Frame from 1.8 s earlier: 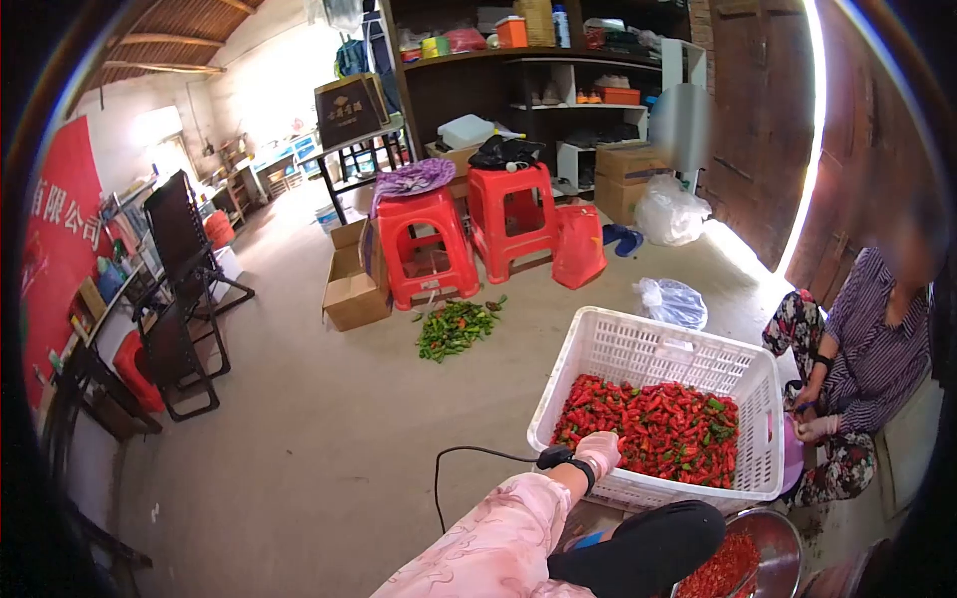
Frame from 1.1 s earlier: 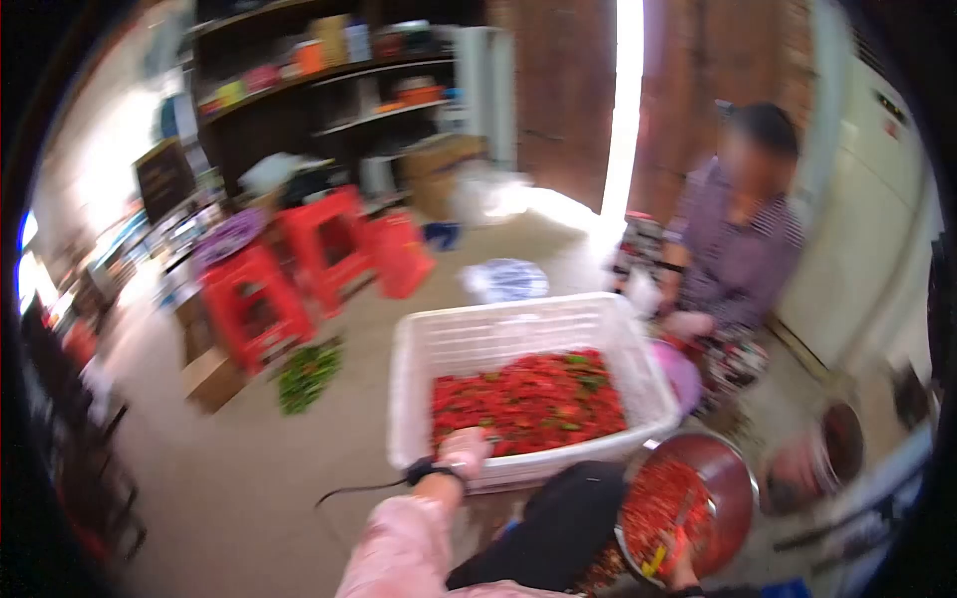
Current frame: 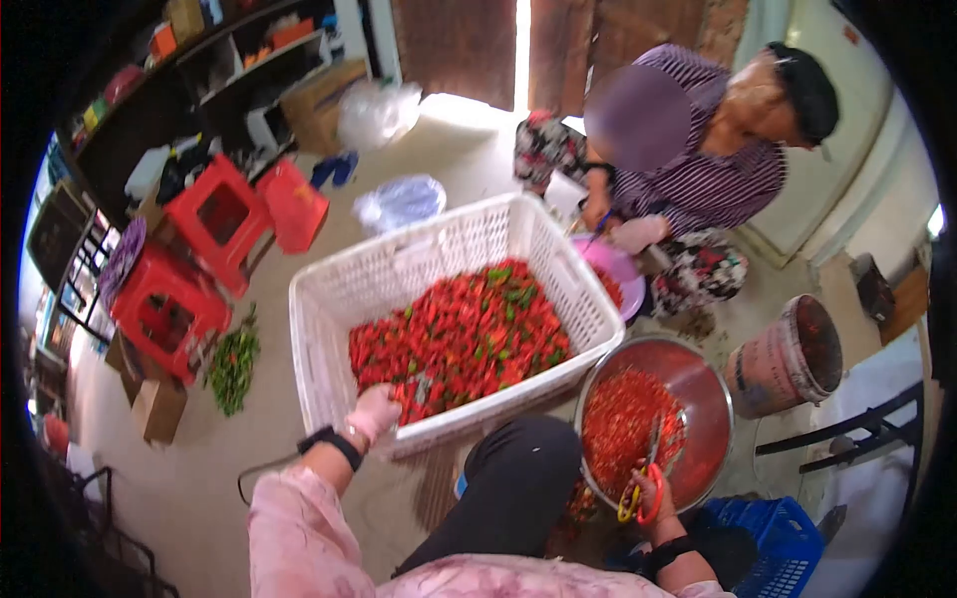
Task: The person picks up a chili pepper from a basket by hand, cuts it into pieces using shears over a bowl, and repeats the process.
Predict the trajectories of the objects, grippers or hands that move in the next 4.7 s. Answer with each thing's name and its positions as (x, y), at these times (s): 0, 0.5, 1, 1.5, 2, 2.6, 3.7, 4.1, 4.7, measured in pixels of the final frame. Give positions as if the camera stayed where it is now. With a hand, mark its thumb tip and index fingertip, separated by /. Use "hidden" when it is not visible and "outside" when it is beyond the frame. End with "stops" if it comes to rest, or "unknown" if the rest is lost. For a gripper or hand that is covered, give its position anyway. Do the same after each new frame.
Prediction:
shears with orange and yellow handles: (648, 472) (647, 476) (637, 476) (630, 474) stops
left hand: (396, 406)/(397, 404) (413, 375)/(419, 376) (382, 429)/(376, 423) (414, 395)/(417, 385) (394, 350)/(392, 330) (391, 408)/(399, 411) (361, 358)/(357, 358) (402, 343)/(404, 335) (428, 382)/(422, 377)
right hand: (634, 472)/(638, 463) (640, 476)/(644, 470) (628, 475)/(632, 471) (622, 476)/(625, 472) stops

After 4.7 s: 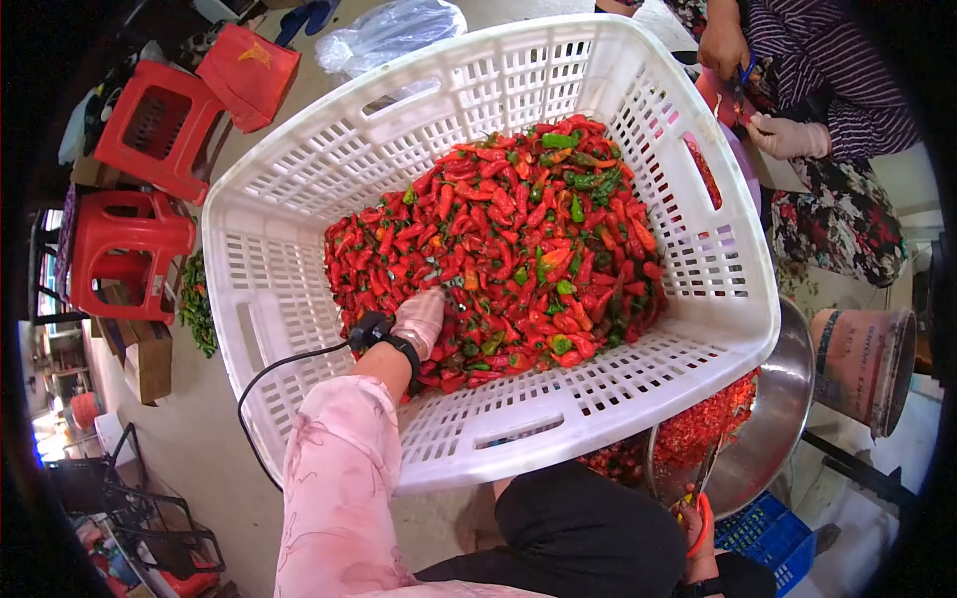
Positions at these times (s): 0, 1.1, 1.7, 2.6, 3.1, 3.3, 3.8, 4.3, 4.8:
left hand: (441, 309)/(433, 299) (420, 317)/(422, 301) (440, 302)/(431, 297) (419, 301)/(415, 290) (417, 283)/(419, 273) (413, 287)/(410, 277) (399, 251)/(372, 249) (425, 280)/(426, 270) (419, 324)/(415, 302)

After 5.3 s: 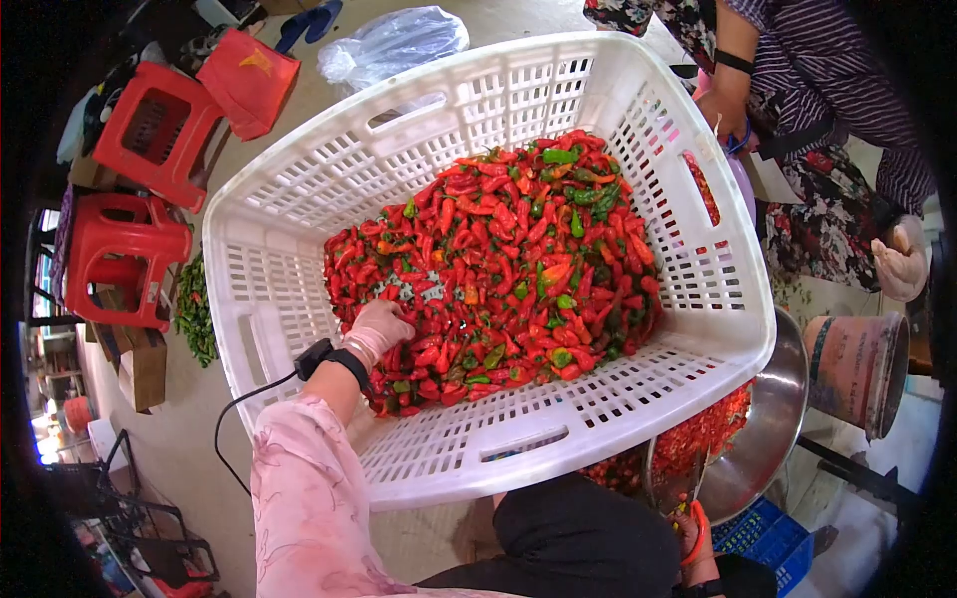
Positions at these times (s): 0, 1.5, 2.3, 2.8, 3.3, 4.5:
handful of red chili peppers: hidden hidden hidden (387, 318) (402, 340) (392, 323)
left hand: (404, 337)/(396, 316) (429, 390)/(413, 365) (431, 351)/(432, 335) (394, 302)/(394, 301) (414, 321)/(417, 316) (404, 325)/(406, 308)

